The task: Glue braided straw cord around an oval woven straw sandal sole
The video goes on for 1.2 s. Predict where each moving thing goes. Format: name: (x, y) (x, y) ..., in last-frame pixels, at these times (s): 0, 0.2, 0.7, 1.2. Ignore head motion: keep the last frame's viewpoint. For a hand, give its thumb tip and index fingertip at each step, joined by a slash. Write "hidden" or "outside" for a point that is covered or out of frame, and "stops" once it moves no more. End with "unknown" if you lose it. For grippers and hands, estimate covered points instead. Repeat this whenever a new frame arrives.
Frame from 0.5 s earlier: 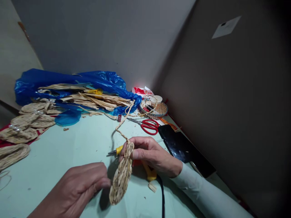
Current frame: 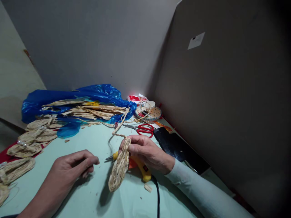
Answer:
oval woven straw sole with trailing braided cord: (120, 166) (117, 166) (125, 154) (123, 151)
left hand: (101, 154)/(96, 166) (107, 151)/(117, 154) (130, 166)/(126, 177) (125, 162)/(120, 179)
right hand: (128, 147)/(122, 148) (127, 150)/(123, 151) (134, 141)/(130, 141) (130, 140)/(126, 140)

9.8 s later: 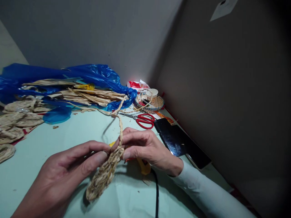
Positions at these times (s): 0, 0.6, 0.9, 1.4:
oval woven straw sole with trailing braided cord: (105, 174) (108, 179) (107, 184) (107, 177)
left hand: (107, 154)/(105, 151) (115, 160)/(107, 158) (111, 164)/(104, 168) (108, 157)/(103, 164)
right hand: (117, 159)/(116, 150) (116, 162)/(118, 150) (115, 169)/(119, 169) (113, 161)/(119, 150)

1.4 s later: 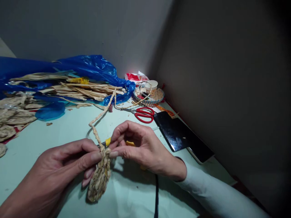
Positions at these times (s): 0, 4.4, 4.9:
yellow hot glue gun: (130, 145) hidden (142, 130)

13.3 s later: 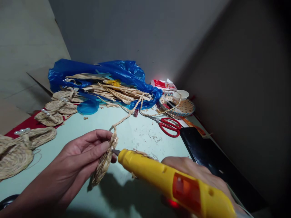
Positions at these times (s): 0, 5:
right hand: (167, 197)/(156, 173) (133, 170)/(121, 177)

